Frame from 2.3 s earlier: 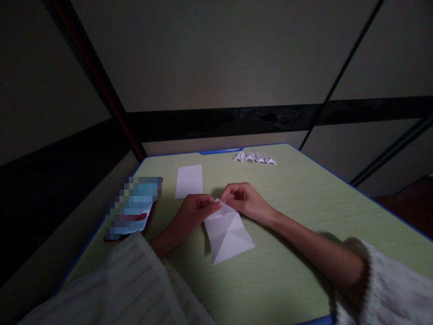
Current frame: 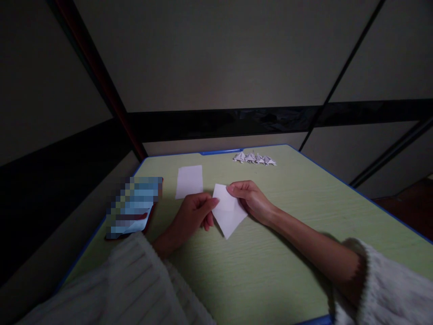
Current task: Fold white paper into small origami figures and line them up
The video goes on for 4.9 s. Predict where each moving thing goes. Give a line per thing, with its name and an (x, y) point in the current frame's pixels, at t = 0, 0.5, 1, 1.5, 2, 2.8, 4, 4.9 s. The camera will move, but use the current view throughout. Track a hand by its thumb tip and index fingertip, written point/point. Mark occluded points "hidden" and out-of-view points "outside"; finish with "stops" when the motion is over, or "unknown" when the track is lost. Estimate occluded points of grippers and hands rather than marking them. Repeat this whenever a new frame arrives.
creased white origami paper: (228, 210) (225, 200) (213, 177) (218, 191) (220, 195) (221, 195) (225, 198) (226, 199)
left hand: (220, 200)/(213, 215) (212, 195)/(208, 208) (207, 189)/(204, 190) (216, 193)/(211, 196) (216, 196)/(213, 201) (214, 194)/(214, 191) (212, 197)/(216, 190) (213, 200)/(217, 191)
right hand: (226, 188)/(229, 198) (227, 196)/(228, 175) (231, 181)/(231, 174) (217, 199)/(219, 198) (219, 193)/(218, 201) (221, 191)/(221, 201) (230, 195)/(228, 196) (230, 196)/(231, 194)

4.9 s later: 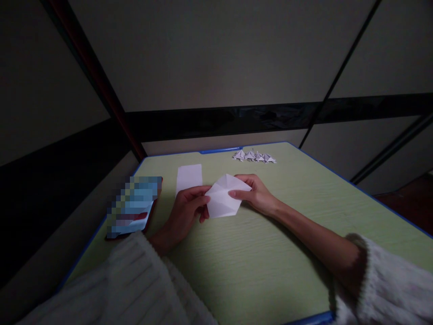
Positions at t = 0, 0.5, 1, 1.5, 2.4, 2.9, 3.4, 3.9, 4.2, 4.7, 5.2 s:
creased white origami paper: (225, 197) (225, 199) (224, 201) (225, 202) (224, 205) (226, 206) (224, 205) (225, 205) (225, 205) (224, 212) (223, 212)
left hand: (212, 198)/(217, 189) (211, 198)/(214, 190) (210, 198)/(213, 191) (212, 199)/(213, 200) (219, 202)/(217, 203) (222, 205)/(219, 203) (218, 200)/(220, 204) (218, 201)/(219, 204) (217, 201)/(218, 205) (220, 202)/(222, 208) (218, 202)/(219, 211)
right hand: (230, 194)/(230, 192) (229, 194)/(230, 195) (230, 192)/(226, 190) (236, 195)/(229, 193) (221, 206)/(221, 199) (218, 203)/(223, 199) (229, 196)/(224, 194) (230, 196)/(224, 195) (227, 197)/(223, 196) (226, 199)/(220, 200) (226, 202)/(221, 199)

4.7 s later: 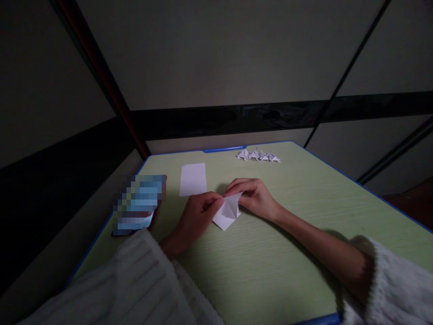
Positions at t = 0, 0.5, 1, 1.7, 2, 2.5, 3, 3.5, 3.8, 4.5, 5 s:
creased white origami paper: (228, 211) (228, 211) (224, 213) (226, 206) (228, 204) (231, 203) stops
left hand: (224, 201)/(226, 208) (222, 202)/(223, 210) (221, 199)/(221, 209) (222, 198)/(221, 199) (224, 202)/(222, 197) (227, 207)/(225, 197) (226, 203)/(225, 196) (221, 199)/(223, 194) (219, 193)/(219, 195) (220, 200)/(220, 202) (223, 203)/(219, 205)
right hand: (231, 198)/(224, 199) (230, 201)/(226, 198) (222, 205)/(223, 197) (226, 195)/(226, 194) (225, 198)/(224, 190) (224, 196)/(226, 190) (227, 198)/(221, 195) (228, 199)/(223, 197) (228, 198)/(225, 195) (228, 198)/(223, 190) (227, 199)/(227, 191)

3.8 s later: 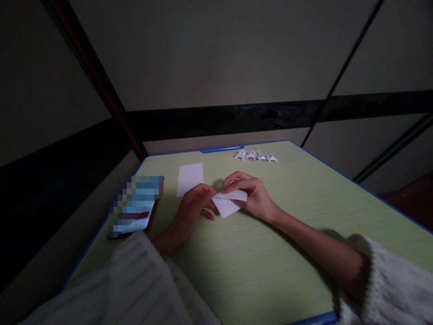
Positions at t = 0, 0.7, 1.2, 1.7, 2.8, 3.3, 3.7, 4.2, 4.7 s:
creased white origami paper: (227, 203) (228, 202) (229, 204) (228, 200) (221, 191) (222, 192) (229, 200) (228, 201) (224, 196)
left hand: (216, 194)/(216, 196) (217, 200)/(217, 202) (220, 203)/(216, 205) (220, 199)/(220, 207) (214, 193)/(214, 200) (215, 194)/(216, 201) (221, 200)/(222, 208) (221, 200)/(222, 210) (216, 195)/(216, 200)
right hand: (225, 198)/(222, 196) (225, 199)/(221, 190) (224, 199)/(224, 191) (227, 187)/(226, 186) (229, 200)/(223, 174) (229, 192)/(226, 177) (232, 191)/(229, 191) (230, 193)/(231, 196) (234, 184)/(230, 183)

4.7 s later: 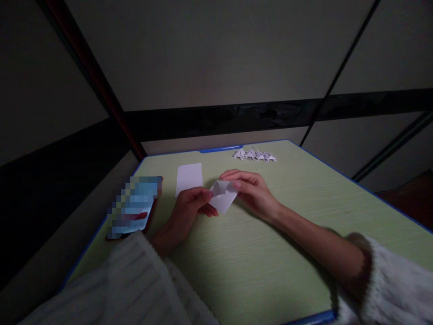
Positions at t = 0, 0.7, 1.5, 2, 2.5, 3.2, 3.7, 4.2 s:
creased white origami paper: (223, 196) (224, 200) (218, 188) (216, 188) (214, 190) (215, 192) (216, 195) (222, 206)
left hand: (215, 194)/(215, 200) (216, 200)/(215, 203) (210, 190)/(211, 195) (209, 190)/(210, 192) (208, 191)/(207, 193) (208, 191)/(209, 194) (210, 193)/(210, 196) (215, 202)/(212, 203)
right hand: (232, 184)/(228, 183) (230, 188)/(231, 192) (224, 186)/(224, 177) (224, 185)/(221, 176) (223, 188)/(221, 181) (223, 195)/(214, 181) (224, 197)/(214, 186) (227, 193)/(234, 203)

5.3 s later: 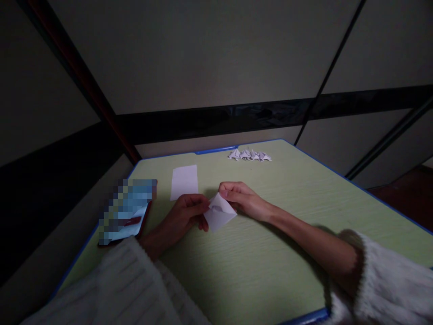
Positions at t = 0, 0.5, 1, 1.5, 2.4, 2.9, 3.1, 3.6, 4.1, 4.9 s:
creased white origami paper: (219, 212) (220, 213) (217, 212) (214, 200) (214, 207) (215, 209) (216, 206) (215, 207) (215, 211) (220, 213)
left hand: (213, 207)/(209, 211) (217, 206)/(211, 212) (216, 204)/(211, 210) (210, 196)/(208, 202) (212, 202)/(209, 197) (210, 200)/(210, 202) (210, 197)/(212, 202) (211, 197)/(207, 200) (211, 199)/(208, 198) (217, 208)/(216, 206)
right hand: (219, 192)/(227, 202) (220, 197)/(226, 204) (218, 193)/(221, 197) (226, 182)/(215, 188) (216, 203)/(212, 201) (215, 204)/(213, 198) (216, 201)/(212, 188) (215, 201)/(212, 189) (213, 199)/(210, 195) (215, 199)/(216, 199)

